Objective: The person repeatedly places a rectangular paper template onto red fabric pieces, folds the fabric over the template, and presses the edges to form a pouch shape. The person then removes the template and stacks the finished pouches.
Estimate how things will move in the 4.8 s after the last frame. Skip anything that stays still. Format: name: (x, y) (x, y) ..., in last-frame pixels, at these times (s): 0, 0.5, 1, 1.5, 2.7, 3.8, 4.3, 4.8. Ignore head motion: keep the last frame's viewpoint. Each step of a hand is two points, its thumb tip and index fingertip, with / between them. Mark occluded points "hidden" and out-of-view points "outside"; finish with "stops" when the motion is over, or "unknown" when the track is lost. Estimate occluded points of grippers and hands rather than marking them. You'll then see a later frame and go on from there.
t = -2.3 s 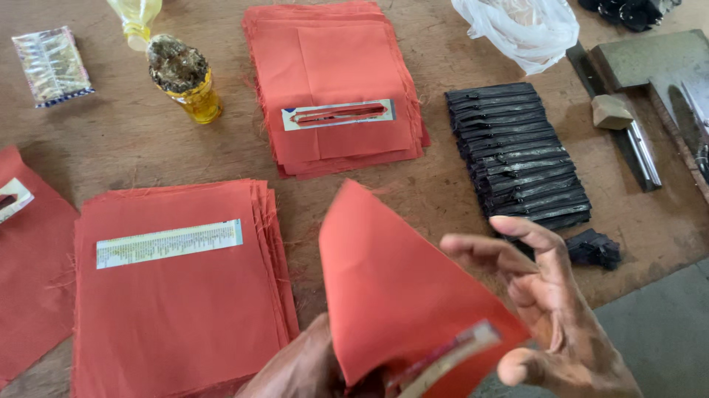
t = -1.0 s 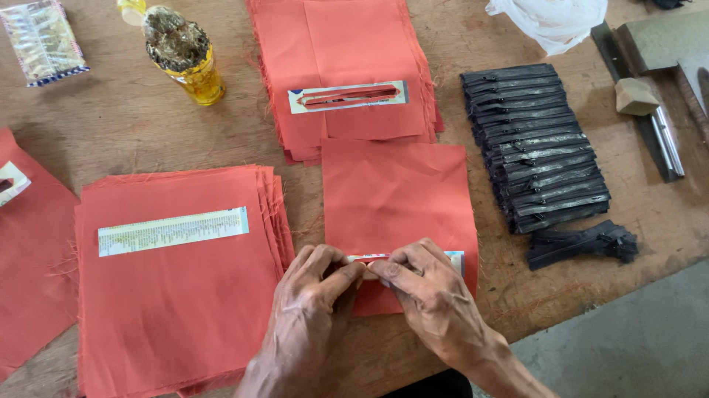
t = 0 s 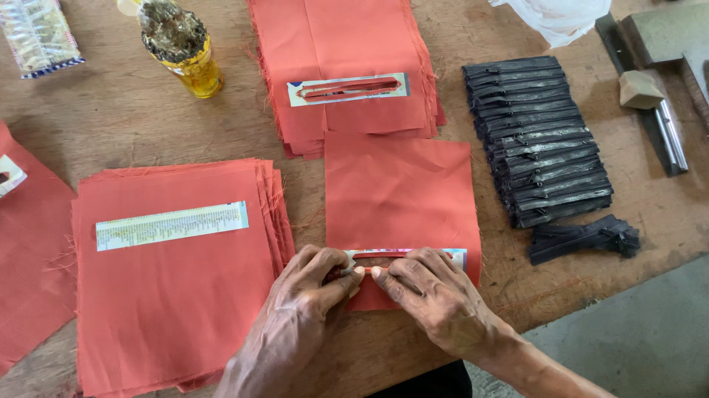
left hand: (347, 296)/(363, 270) (350, 289)/(357, 275) (358, 271)/(344, 255) (356, 270)/(345, 259) (384, 332)/(400, 276) (384, 321)/(404, 266) (370, 319)/(389, 272) (407, 340)/(407, 320)
right hand: (403, 296)/(376, 265) (404, 300)/(380, 265) (410, 300)/(381, 265) (430, 298)/(401, 266) (459, 301)/(424, 271) (457, 310)/(430, 269) (476, 308)/(447, 279) (457, 282)/(467, 273)

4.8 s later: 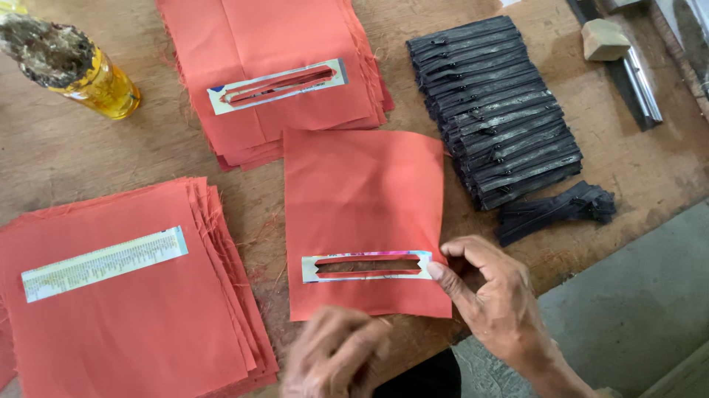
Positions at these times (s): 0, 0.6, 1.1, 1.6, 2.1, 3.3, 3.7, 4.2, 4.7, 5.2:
red fabric piece with paper strip: (367, 224) (354, 225) (350, 225) (368, 222) (372, 232) (363, 237) (333, 238) (326, 251) (325, 252) (319, 252)
left hand: (390, 335)/(387, 316) (396, 292)/(379, 255) (370, 277)/(351, 255) (304, 258)/(289, 245) (313, 269)/(316, 252) (306, 276)/(280, 256) (270, 276)/(234, 248) (275, 293)/(247, 246) (267, 295)/(237, 242) (255, 292)/(226, 240)
right hand: (435, 269)/(446, 258) (421, 297)/(414, 256) (420, 285)/(427, 232) (454, 259)/(449, 211) (466, 263)/(457, 218) (453, 257)/(443, 216) (421, 268)/(408, 215) (390, 278)/(388, 217) (401, 274)/(394, 211) (406, 259)/(386, 222)

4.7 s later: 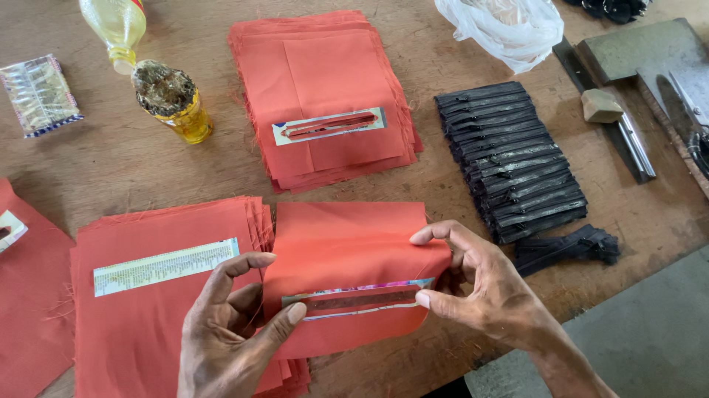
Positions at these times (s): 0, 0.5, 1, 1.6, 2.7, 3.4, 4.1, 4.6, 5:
red fabric piece with paper strip: (352, 274) (349, 273) (344, 261) (355, 266) (390, 277) (423, 248) (393, 297) (387, 295) (388, 294)
left hand: (296, 311)/(272, 259) (285, 307)/(263, 256) (285, 326)/(303, 247) (382, 304)/(366, 257) (329, 274)/(322, 228) (311, 278)/(320, 267) (314, 282)/(323, 267) (318, 275)/(326, 261) (321, 279)/(330, 258)
right hand: (423, 300)/(416, 241) (429, 284)/(409, 250) (410, 282)/(423, 242) (417, 314)/(424, 276) (453, 315)/(457, 283) (538, 224)/(488, 236) (442, 288)/(439, 264) (395, 299)/(385, 260) (393, 299)/(387, 256)

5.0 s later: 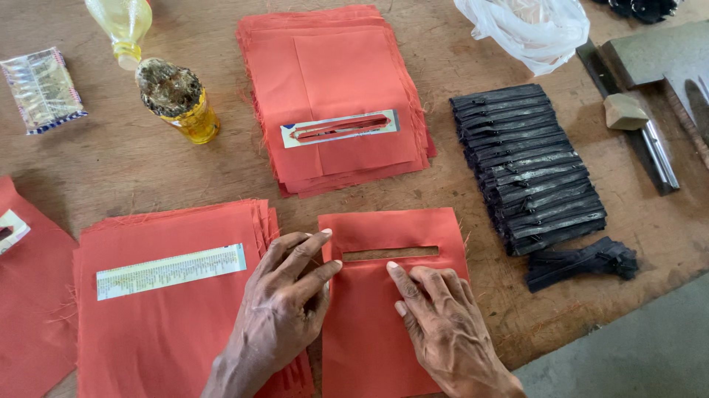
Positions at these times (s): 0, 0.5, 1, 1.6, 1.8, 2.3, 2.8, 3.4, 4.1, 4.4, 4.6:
red fabric piece with paper strip: (394, 303) (393, 304) (397, 308) (392, 299) (394, 292) (385, 279) (386, 120) (341, 101) (335, 97) stops
red fabric piece with paper strip: (177, 311) (177, 311) (177, 311) (177, 311) (177, 311) (177, 311) (177, 311) (177, 311) (191, 319) (182, 319) (180, 323)
left hand: (326, 284)/(336, 263) (323, 282)/(331, 262) (360, 325)/(345, 320) (367, 332)/(363, 303) (353, 368)/(382, 298) (326, 281)/(297, 245) (327, 196)/(306, 98) (313, 127)/(301, 74) (268, 307)/(261, 303) (257, 305)/(256, 303) (243, 302)/(246, 301)
right hand: (398, 307)/(395, 262) (397, 309)/(391, 262) (432, 335)/(428, 269) (426, 364)/(424, 358) (444, 337)/(446, 329) (469, 281)/(475, 213) (473, 145)/(476, 92) (383, 143)/(376, 113) (333, 324)/(314, 290) (305, 320)/(286, 281) (304, 323)/(284, 287)

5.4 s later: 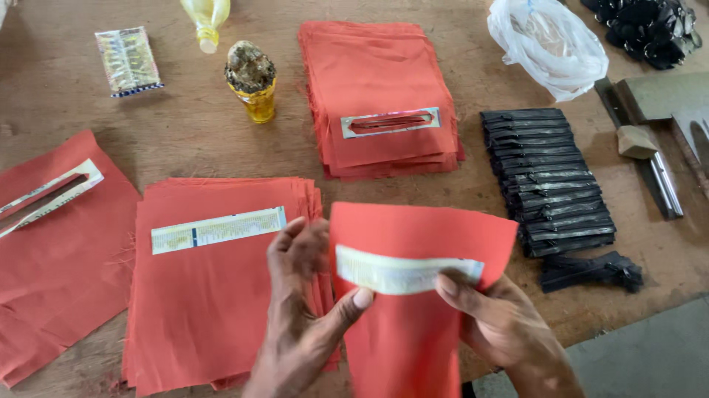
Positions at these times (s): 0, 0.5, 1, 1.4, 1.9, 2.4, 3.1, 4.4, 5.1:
red fabric piece with paper strip: (408, 310) (418, 308) (427, 305) (425, 303) stops
left hand: (374, 290)/(309, 216) (391, 279)/(359, 233) (381, 284)/(333, 220) (373, 271)/(377, 259) (377, 272)/(382, 262) (376, 288)/(381, 271) (373, 288)/(379, 271) (365, 321)/(388, 269) (363, 323)/(381, 269)
right hand: (451, 282)/(433, 258) (455, 281)/(454, 265) (398, 275)/(393, 256) (399, 273)/(393, 256) (413, 281)/(396, 263) (414, 293)/(394, 268) (413, 297)/(393, 270) (429, 301)/(406, 269) (461, 302)/(440, 270)

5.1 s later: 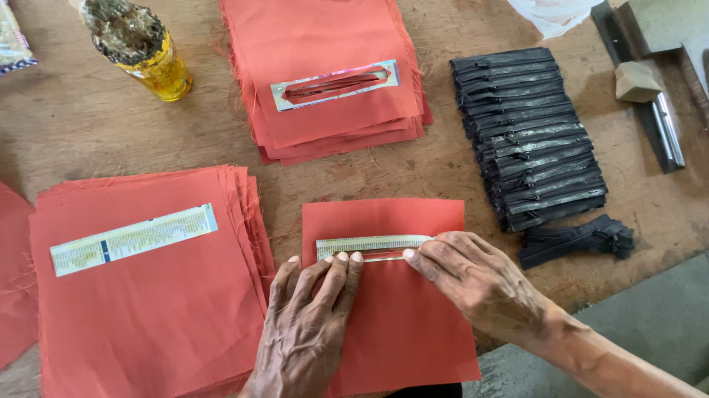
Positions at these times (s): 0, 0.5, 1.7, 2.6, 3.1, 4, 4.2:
red fabric piece with paper strip: (389, 293) (384, 293) (383, 291) (384, 293) (388, 293) (406, 142) (410, 176)
left hand: (334, 312)/(349, 254) (328, 308)/(347, 254) (310, 305)/(340, 256) (330, 283)/(307, 240) (333, 281)/(317, 243) (391, 309)/(349, 229) (353, 257)/(313, 211)
right hand: (437, 280)/(414, 249) (459, 274)/(425, 255) (435, 248)/(446, 243) (387, 252)/(398, 251) (417, 238)/(413, 207) (478, 193)/(461, 175) (440, 239)/(438, 224)

